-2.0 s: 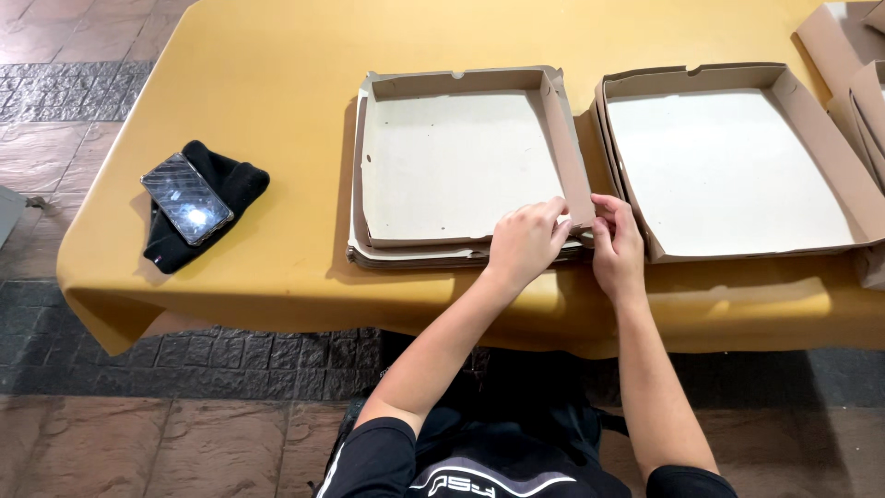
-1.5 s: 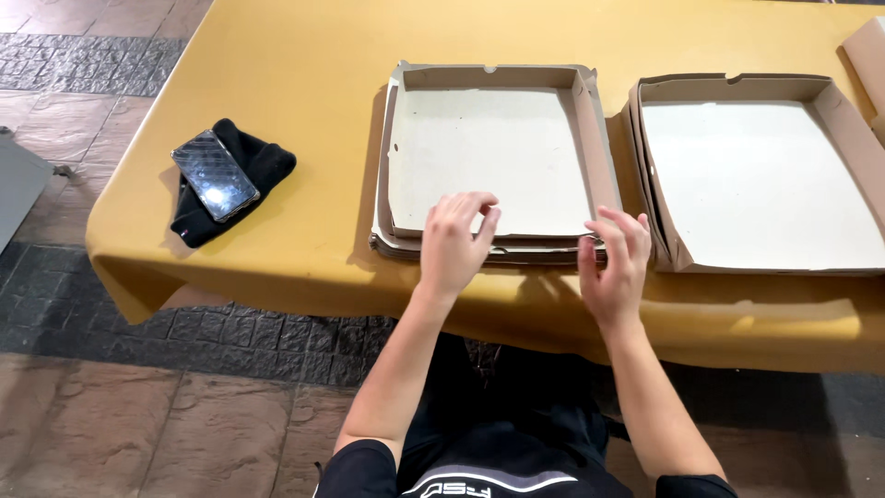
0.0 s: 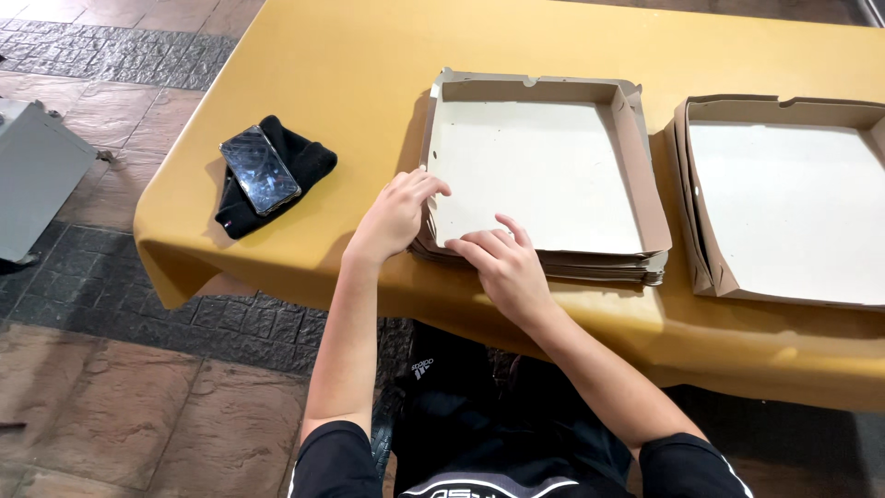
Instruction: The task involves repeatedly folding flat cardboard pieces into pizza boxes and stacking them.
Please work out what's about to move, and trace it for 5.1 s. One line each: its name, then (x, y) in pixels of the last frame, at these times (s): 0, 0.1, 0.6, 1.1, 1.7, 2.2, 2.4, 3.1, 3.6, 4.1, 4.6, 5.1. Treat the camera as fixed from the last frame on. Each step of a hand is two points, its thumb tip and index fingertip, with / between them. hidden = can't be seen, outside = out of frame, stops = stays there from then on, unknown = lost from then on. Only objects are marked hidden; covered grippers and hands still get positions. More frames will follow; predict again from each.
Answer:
brown cardboard pizza box tray with white inside: (534, 172) (532, 174) (534, 188) (533, 176) (549, 179) (561, 181) (567, 189) (586, 194) (567, 169) (561, 157) (554, 160) (547, 164)
left hand: (417, 194)/(446, 198) (412, 195)/(442, 196) (422, 211)/(420, 196) (489, 243)/(470, 238) (415, 218)/(432, 221) (462, 246)/(467, 252) (482, 267)/(487, 270) (585, 299)/(582, 298) (645, 259)/(643, 256) (644, 242)/(653, 235) (637, 243)/(646, 233) (534, 227)/(540, 222)
right hand: (479, 250)/(455, 241) (484, 256)/(459, 251) (570, 290)/(561, 299) (616, 273)/(661, 232) (659, 260)/(679, 246) (671, 252)/(702, 227) (676, 250)/(727, 219) (677, 256)/(699, 220) (664, 272)/(671, 236) (654, 270)/(675, 236) (647, 271)/(665, 243) (637, 268)/(656, 243)

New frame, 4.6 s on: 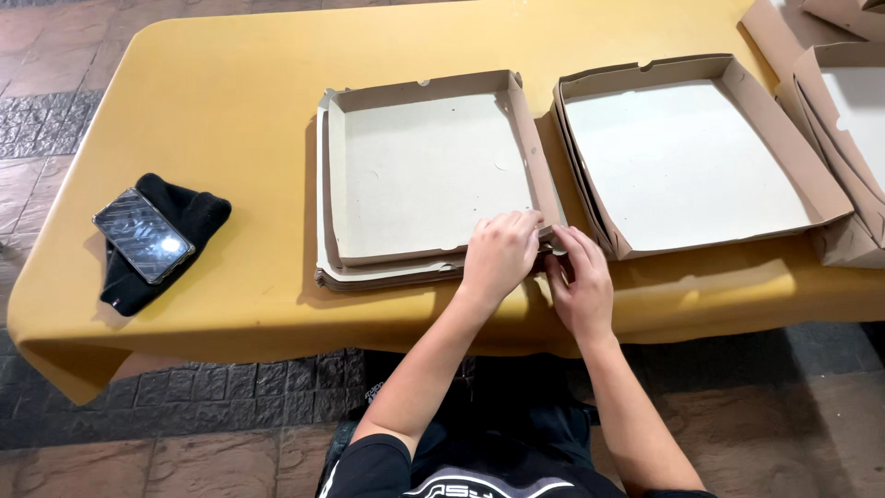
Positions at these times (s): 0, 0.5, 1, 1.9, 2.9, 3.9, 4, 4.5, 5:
brown cardboard pizza box tray with white inside: (437, 170) (425, 178) (416, 183) (417, 183) (418, 181) (427, 187) (426, 188) (429, 185) (433, 178)
left hand: (534, 233)/(540, 221) (428, 241)/(432, 236) (316, 252)/(326, 246) (348, 244)/(338, 243) (395, 250)/(367, 235) (401, 257)/(359, 221) (400, 257)/(360, 222) (392, 250)/(361, 218) (387, 163)/(363, 153)
right hand: (548, 258)/(555, 229) (535, 259)/(544, 232) (381, 287)/(369, 265) (341, 286)/(332, 260) (438, 229)/(448, 203) (482, 254)/(489, 218) (483, 254)/(490, 218) (485, 243)/(491, 216) (482, 156)/(486, 143)

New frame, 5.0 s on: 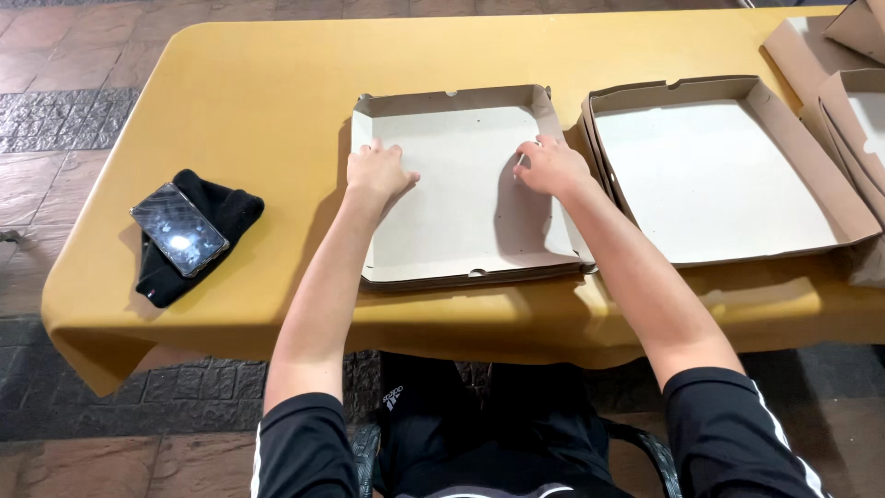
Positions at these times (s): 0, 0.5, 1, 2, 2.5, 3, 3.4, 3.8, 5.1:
brown cardboard pizza box tray with white inside: (715, 173) (715, 173) (715, 173) (715, 173) (715, 173) (715, 173) (715, 173) (711, 169) (482, 155)
left hand: (421, 170)/(396, 160) (425, 131)/(392, 111) (420, 128)/(394, 111) (416, 123)/(395, 110) (478, 181)/(462, 167) (620, 242)/(619, 208) (684, 270)/(679, 240) (690, 247)/(674, 246) (406, 249)/(388, 249)
right hand: (515, 167)/(518, 155) (516, 119)/(524, 98) (506, 115)/(519, 101) (517, 127)/(524, 113) (520, 188)/(526, 168) (696, 218)/(705, 201) (778, 241)/(778, 230) (803, 253)/(789, 231) (591, 220)/(599, 214)

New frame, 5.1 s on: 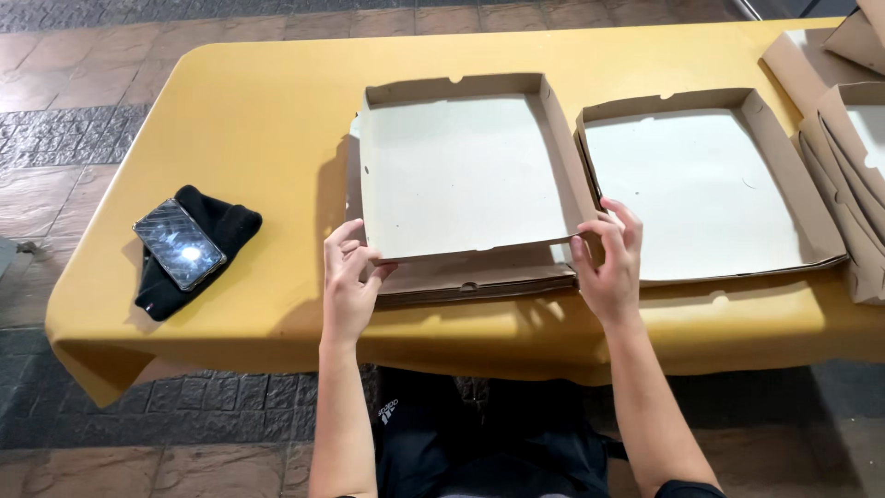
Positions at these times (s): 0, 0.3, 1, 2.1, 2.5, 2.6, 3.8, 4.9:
brown cardboard pizza box tray with white inside: (470, 169) (463, 185) (462, 191) (462, 194) (454, 194) (452, 195) (444, 200) (441, 199)
left hand: (391, 261)/(373, 262) (390, 277)/(382, 274) (509, 275)/(509, 261) (571, 268)/(556, 241) (476, 261)/(463, 241) (454, 257)/(443, 239) (351, 259)/(349, 262) (336, 245)/(357, 251)
right hand: (574, 233)/(582, 228) (561, 253)/(565, 249) (558, 258)/(564, 245) (579, 252)/(579, 239) (532, 257)/(534, 248) (510, 260)/(512, 250) (367, 289)/(364, 274) (369, 287)/(359, 280)

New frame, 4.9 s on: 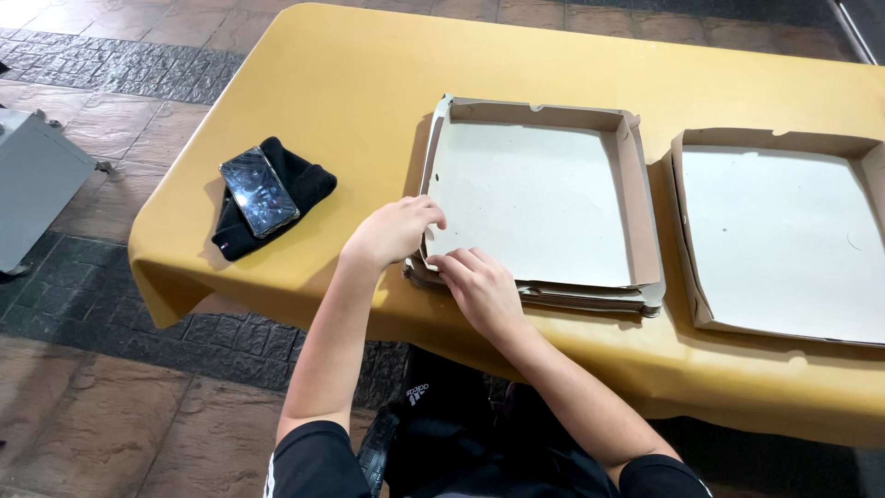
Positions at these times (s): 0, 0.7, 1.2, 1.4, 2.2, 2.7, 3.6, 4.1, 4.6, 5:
brown cardboard pizza box tray with white inside: (532, 198) (520, 222) (542, 210) (543, 210) (546, 205) (545, 194) (542, 187) (544, 189) (536, 195) (534, 197)
left hand: (417, 224)/(434, 234) (390, 218)/(394, 205) (432, 256)/(419, 247) (461, 282)/(453, 273) (595, 334)/(636, 317) (651, 276)/(664, 269) (632, 270)/(630, 267) (588, 258)/(594, 252) (432, 236)/(446, 237) (422, 235)/(431, 242)
right hand: (445, 271)/(436, 263) (520, 323)/(502, 334) (650, 297)/(646, 283) (692, 278)/(695, 256) (646, 267)/(655, 235) (665, 272)/(671, 237) (638, 278)/(645, 270) (641, 279)/(658, 271) (518, 291)/(524, 277) (440, 286)/(438, 260)

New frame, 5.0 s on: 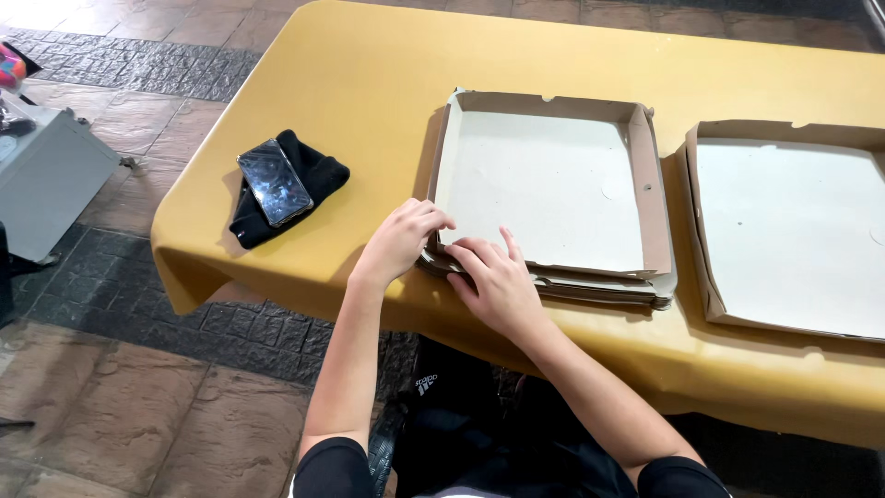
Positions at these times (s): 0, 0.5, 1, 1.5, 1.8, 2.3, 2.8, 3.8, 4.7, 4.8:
left hand: (434, 225)/(442, 232) (447, 222)/(449, 230) (458, 242)/(450, 234) (472, 267)/(450, 228) (480, 257)/(448, 225) (480, 257)/(450, 221) (475, 254)/(452, 220) (708, 316)/(717, 302) (714, 271)/(725, 290) (712, 271)/(726, 287)
right hand: (451, 275)/(449, 249) (445, 273)/(443, 243) (453, 288)/(450, 262) (577, 268)/(579, 251) (618, 273)/(628, 252) (617, 276)/(627, 251) (620, 277)/(626, 254) (821, 314)/(817, 307) (800, 299)/(820, 291) (784, 298)/(814, 287)

